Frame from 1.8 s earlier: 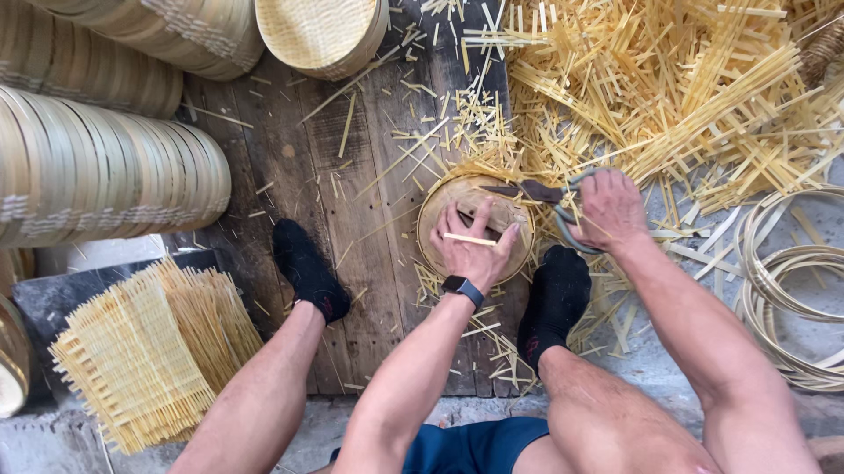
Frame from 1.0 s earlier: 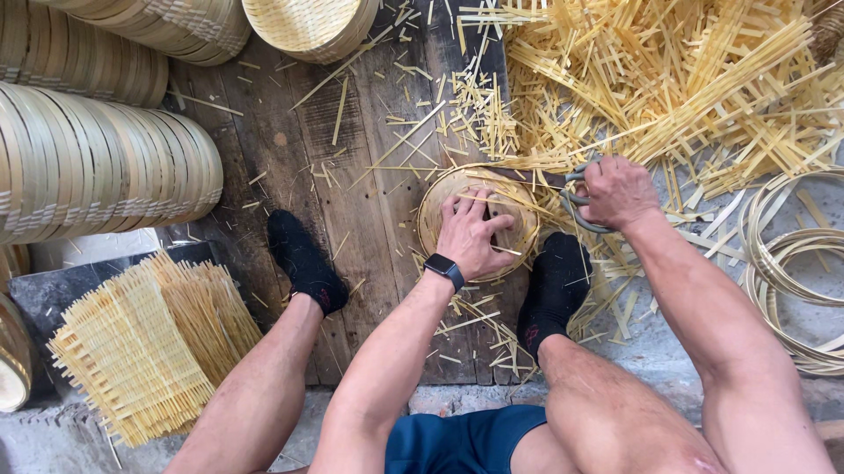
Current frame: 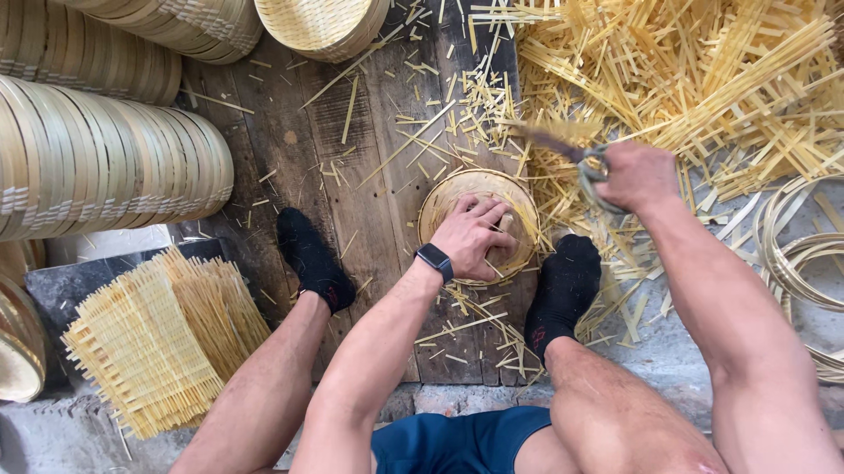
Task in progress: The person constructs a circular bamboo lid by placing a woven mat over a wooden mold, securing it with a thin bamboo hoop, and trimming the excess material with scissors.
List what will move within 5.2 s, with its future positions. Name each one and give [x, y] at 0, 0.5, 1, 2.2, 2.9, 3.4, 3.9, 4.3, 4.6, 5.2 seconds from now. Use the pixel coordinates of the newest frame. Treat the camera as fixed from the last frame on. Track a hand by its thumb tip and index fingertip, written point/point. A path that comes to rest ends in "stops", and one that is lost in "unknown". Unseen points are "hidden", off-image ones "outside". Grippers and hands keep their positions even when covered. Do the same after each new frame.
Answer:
large scissors with grey-green handles: [578, 157] [646, 139] stops
round wooden mold with handle: [477, 224] [489, 226] [488, 225] [481, 200] [488, 197] [491, 209] [577, 211] [586, 208] [596, 209] [603, 214]
round woven bamboo lid: [477, 222] [489, 222] [489, 221] [479, 200] [468, 188] [463, 190] [444, 196] [437, 198] [352, 28] outside
left hand: [488, 276]/[510, 248] [462, 157]/[456, 175] [484, 161]/[474, 163] [469, 252]/[472, 248] [464, 213]/[445, 202] [436, 201]/[444, 191] [404, 237]/[408, 229] [408, 252]/[434, 234] [346, 115]/[363, 95] [318, 49]/[331, 31]
right hand: [588, 178]/[621, 179] [541, 202]/[548, 190] [529, 195]/[534, 193] [527, 227]/[525, 232] [496, 229]/[519, 203] [500, 242]/[517, 222] [600, 233]/[589, 220] [610, 232]/[602, 219] [620, 232]/[613, 217] [627, 239]/[624, 224]

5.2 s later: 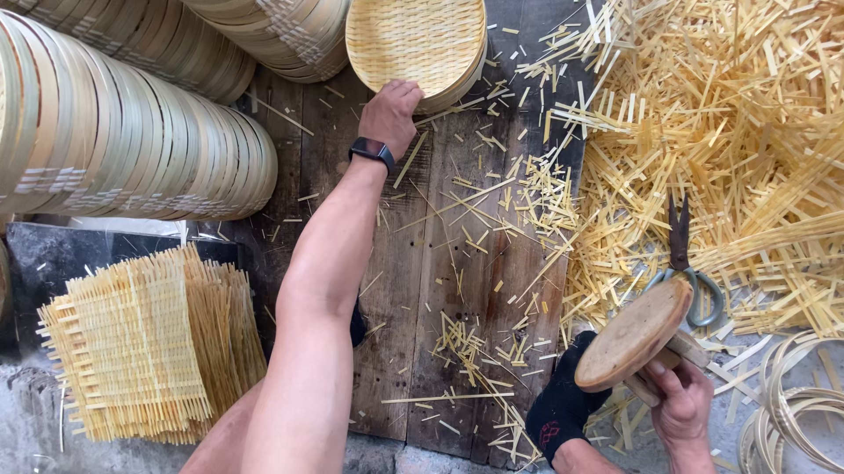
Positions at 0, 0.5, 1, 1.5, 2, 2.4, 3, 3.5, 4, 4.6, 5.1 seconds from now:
round wooden mold with handle: [637, 333] [551, 317] [504, 289] [504, 289] [504, 289] [504, 289] [504, 289] [504, 289] [504, 289] hidden hidden
square woven bamboo mat: [124, 345] [124, 345] [124, 345] [124, 345] [124, 345] [124, 345] [124, 345] [144, 359] [321, 279] [497, 274] [499, 277]
left hand: [403, 105]/[420, 92] [488, 259]/[490, 262] [413, 204]/[412, 199] [335, 40]/[338, 35] [355, 67]/[341, 54] [352, 65]/[340, 52] [310, 123]/[275, 84] [222, 362]/[178, 350] [281, 426]/[300, 393] [433, 285]/[415, 262] [433, 291]/[412, 259]
right hand: [658, 367]/[654, 348] [594, 345]/[567, 310] [604, 312]/[618, 275] [463, 20]/outside [473, 10]/[467, 7] [472, 14]/[460, 2] [498, 61]/[506, 45] [564, 336]/[558, 343] [591, 309]/[561, 304] [551, 317]/[556, 304] [552, 319]/[559, 313]

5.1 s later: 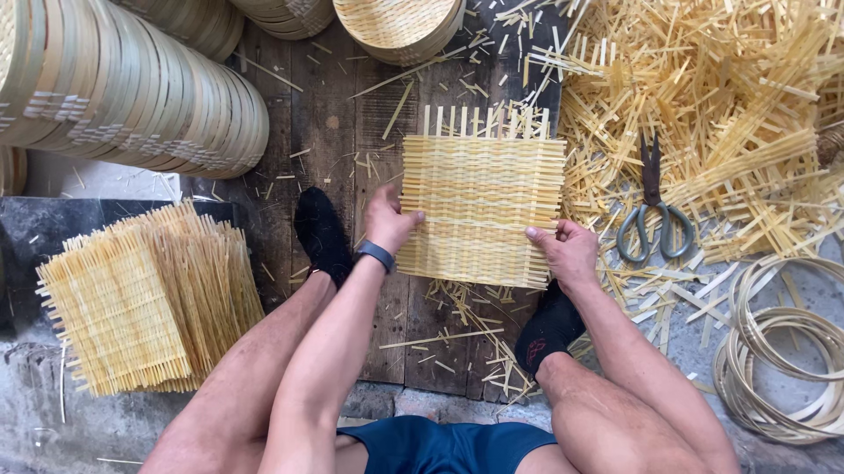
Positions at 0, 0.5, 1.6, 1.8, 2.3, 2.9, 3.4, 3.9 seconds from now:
thin bamboo hoop: hidden [821, 302] outside outside [676, 183] [495, 320] [543, 427] [458, 214]
left hand: [421, 215]/[401, 188] [454, 254]/[492, 213] [466, 264]/[499, 209] [469, 265]/[502, 207] [493, 160]/[536, 158] [420, 146]/[448, 153] [458, 164]/[481, 247] [367, 154]/[396, 162]
right hand: [531, 230]/[536, 227] [525, 225]/[533, 220] [807, 313]/[812, 304] [831, 311]/[839, 304] [707, 246]/[686, 233] [566, 273]/[543, 251] [505, 249]/[487, 245] [627, 132]/[577, 151]

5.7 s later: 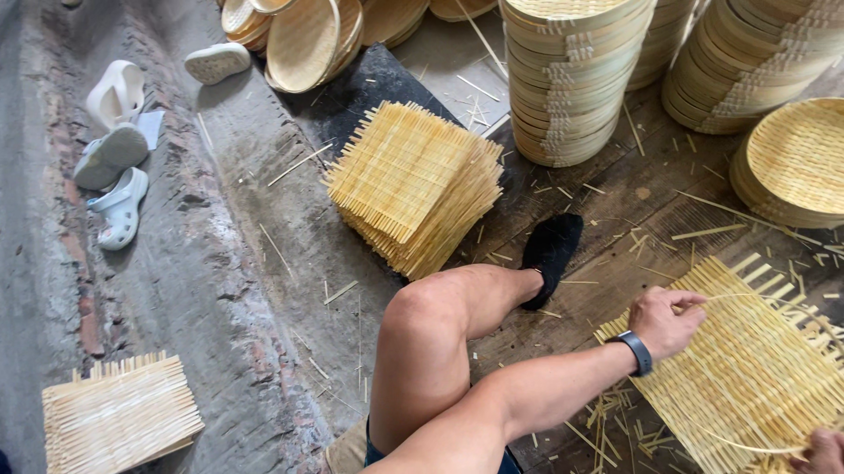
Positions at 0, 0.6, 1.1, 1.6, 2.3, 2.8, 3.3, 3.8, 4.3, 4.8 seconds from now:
square woven bamboo mat: [738, 369] [738, 369] [738, 369] [738, 369] [738, 369] [738, 369] [739, 357] [718, 363] [692, 378] [699, 382]
thin bamboo hoop: [745, 373] [680, 363] [678, 361] [675, 361] [721, 367] [711, 379] [704, 372] [694, 380] [677, 385] [686, 388]
left hand: [699, 305]/[701, 300] [631, 314]/[635, 304] [625, 314]/[627, 302] [618, 312]/[618, 303] [663, 314]/[659, 307] [661, 322]/[657, 310] [758, 340]/[758, 331] [753, 338]/[754, 331] [749, 342]/[719, 335] [743, 335]/[707, 338]

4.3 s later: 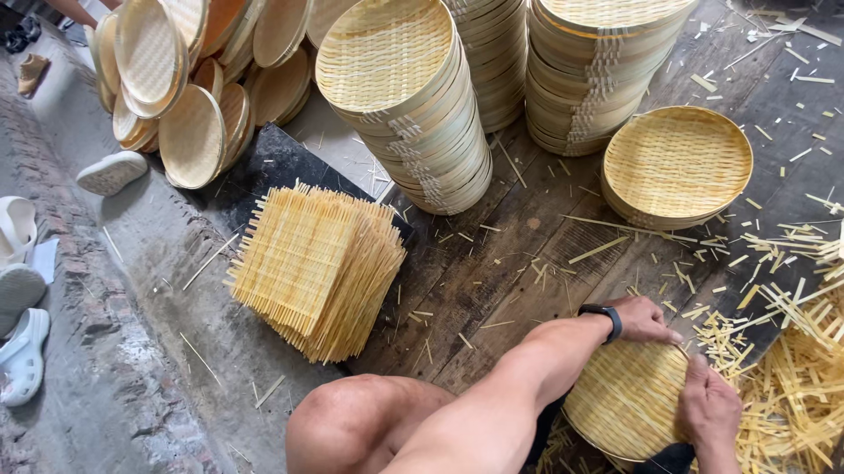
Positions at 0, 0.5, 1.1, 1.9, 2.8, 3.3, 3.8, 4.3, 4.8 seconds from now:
round wooden mold with handle: hidden hidden hidden [730, 355] [615, 434] [637, 435] [650, 439] [661, 423] [646, 425]
square woven bamboo mat: [633, 392] [640, 396] [634, 395] [746, 417] outside outside outside outside outside
left hand: [681, 342]/[657, 338] [673, 338]/[646, 344] [684, 342]/[670, 342] [723, 408]/[731, 386] outside/[644, 402] outside/[684, 433] [634, 461]/[692, 434] [660, 460]/[707, 420] [658, 465]/[682, 412]
right hand: [693, 362]/[689, 372] [707, 367]/[696, 375] [703, 366]/[688, 391] outside outside outside outside outside outside

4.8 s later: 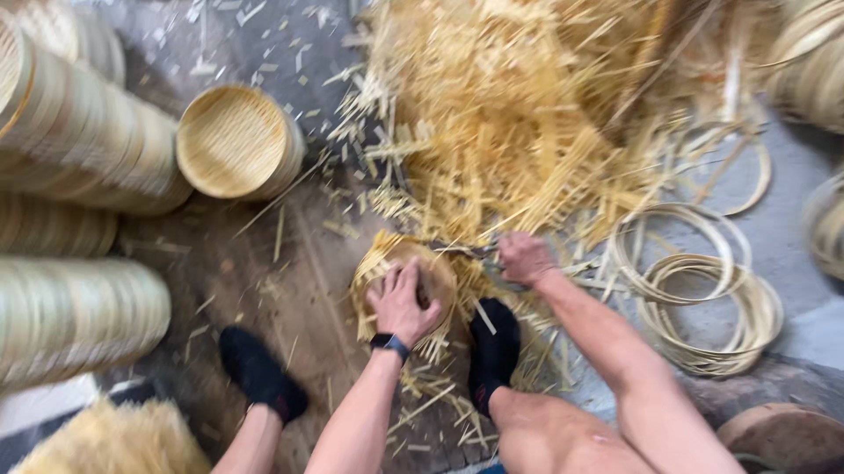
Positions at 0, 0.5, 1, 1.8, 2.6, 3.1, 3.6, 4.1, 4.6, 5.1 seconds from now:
large scissors with grey-green handles: [483, 253] [492, 261] [490, 259] [478, 265] [463, 259] [474, 258] [474, 260] [478, 260] [468, 262] [479, 241]
round wooden mold with handle: [407, 290] [413, 301] [413, 303] [408, 308] [411, 308] [406, 306] [406, 308] [406, 310] [401, 313] [401, 316]
square woven bamboo mat: [402, 288] [409, 297] [410, 299] [408, 305] [410, 306] [406, 304] [406, 305] [405, 308] [401, 311] [400, 314]
left hand: [436, 301]/[412, 258] [437, 325]/[436, 277] [432, 326]/[447, 295] [434, 323]/[409, 277] [418, 334]/[438, 293] [440, 319]/[415, 276] [431, 335]/[434, 291] [431, 335]/[439, 317] [441, 344]/[429, 337] [433, 359]/[425, 343]
right hand: [501, 258]/[502, 248] [504, 266]/[515, 254] [497, 263]/[509, 251] [484, 261]/[497, 253] [485, 248]/[483, 244] [492, 259]/[497, 250] [493, 263]/[500, 253] [491, 258]/[502, 252] [483, 263]/[490, 255] [487, 254]/[508, 251]

